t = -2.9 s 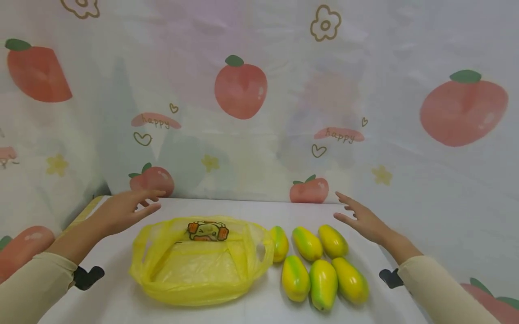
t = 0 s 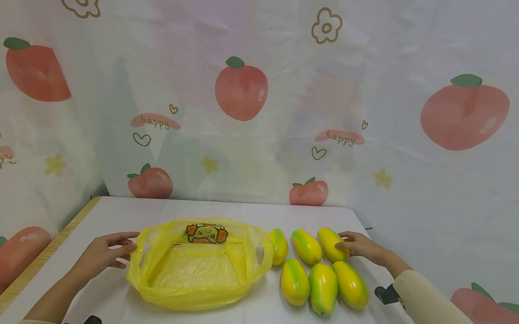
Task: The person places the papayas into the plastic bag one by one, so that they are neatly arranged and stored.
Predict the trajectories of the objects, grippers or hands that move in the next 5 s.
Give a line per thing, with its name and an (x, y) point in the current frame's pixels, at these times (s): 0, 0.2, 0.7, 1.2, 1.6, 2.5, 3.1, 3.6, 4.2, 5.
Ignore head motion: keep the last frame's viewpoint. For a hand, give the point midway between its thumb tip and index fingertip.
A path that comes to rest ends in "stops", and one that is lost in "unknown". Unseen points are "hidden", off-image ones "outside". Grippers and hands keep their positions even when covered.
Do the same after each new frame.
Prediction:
yellow-green papaya: (332, 245) (333, 245) (334, 245) (337, 243) (337, 239) (330, 230) (320, 228) (309, 229) (292, 230) (265, 238)
right hand: (345, 240) (345, 240) (346, 240) (348, 237) (350, 235) (343, 226) (333, 224) (321, 226) (305, 226) (280, 234)

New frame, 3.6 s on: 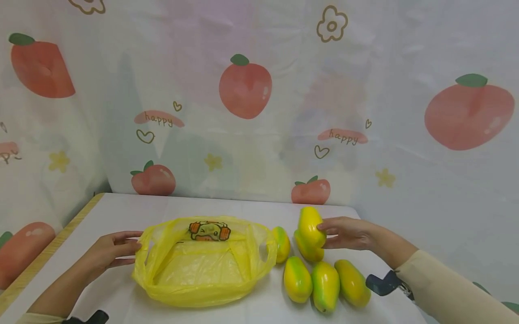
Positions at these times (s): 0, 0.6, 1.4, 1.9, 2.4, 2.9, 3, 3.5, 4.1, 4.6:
yellow-green papaya: (312, 228) (295, 228) (269, 236) (249, 243) (234, 252) (222, 261) (219, 263) (202, 269) (191, 271) (184, 271)
right hand: (324, 224) (308, 224) (283, 232) (264, 239) (249, 247) (238, 257) (235, 259) (217, 264) (206, 266) (198, 270)

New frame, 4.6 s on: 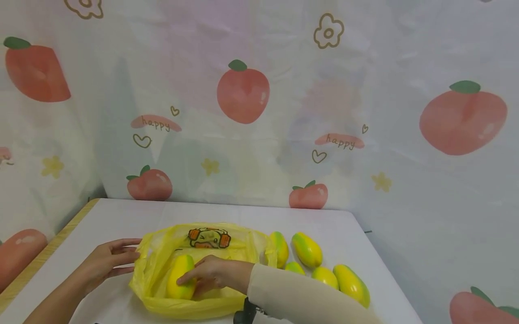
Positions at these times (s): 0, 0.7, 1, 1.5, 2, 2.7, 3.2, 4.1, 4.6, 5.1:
yellow-green papaya: (182, 278) (174, 279) stops
yellow-green papaya: (307, 249) (307, 249) (307, 249) (307, 249) (307, 249) (309, 250) (311, 250) (312, 249) (312, 243) (309, 239)
right hand: (196, 277) (190, 276) (210, 250) (296, 210) (319, 227) (316, 239) (317, 242) (319, 241) (318, 236) (314, 232)

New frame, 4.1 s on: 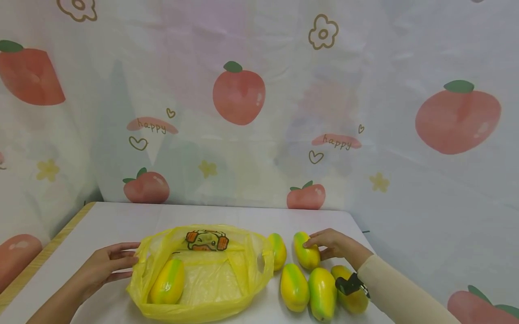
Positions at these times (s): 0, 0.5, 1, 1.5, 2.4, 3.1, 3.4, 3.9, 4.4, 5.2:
yellow-green papaya: (307, 250) (306, 244) (302, 239) (293, 237) (271, 233) (256, 230) (246, 233) (231, 237) (217, 242) (204, 253)
right hand: (316, 242) (315, 236) (311, 232) (302, 231) (281, 226) (265, 225) (255, 227) (240, 233) (229, 237) (218, 246)

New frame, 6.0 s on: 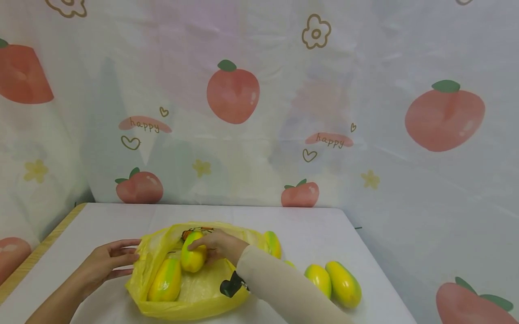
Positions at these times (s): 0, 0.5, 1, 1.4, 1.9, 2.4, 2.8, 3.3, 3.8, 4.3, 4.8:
right hand: (205, 246) (203, 244) (206, 240) (226, 214) (284, 213) (287, 234) (285, 236) (283, 240) (284, 240) (285, 237) (286, 231)

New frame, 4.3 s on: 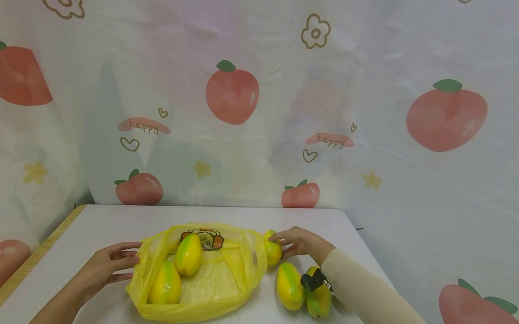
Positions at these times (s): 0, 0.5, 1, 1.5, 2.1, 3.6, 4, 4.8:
yellow-green papaya: (271, 248) (272, 244) (275, 240) (275, 243) (266, 244) (230, 264) (222, 271) (207, 285)
right hand: (285, 239) (286, 233) (290, 230) (288, 232) (278, 233) (245, 252) (236, 259) (221, 272)

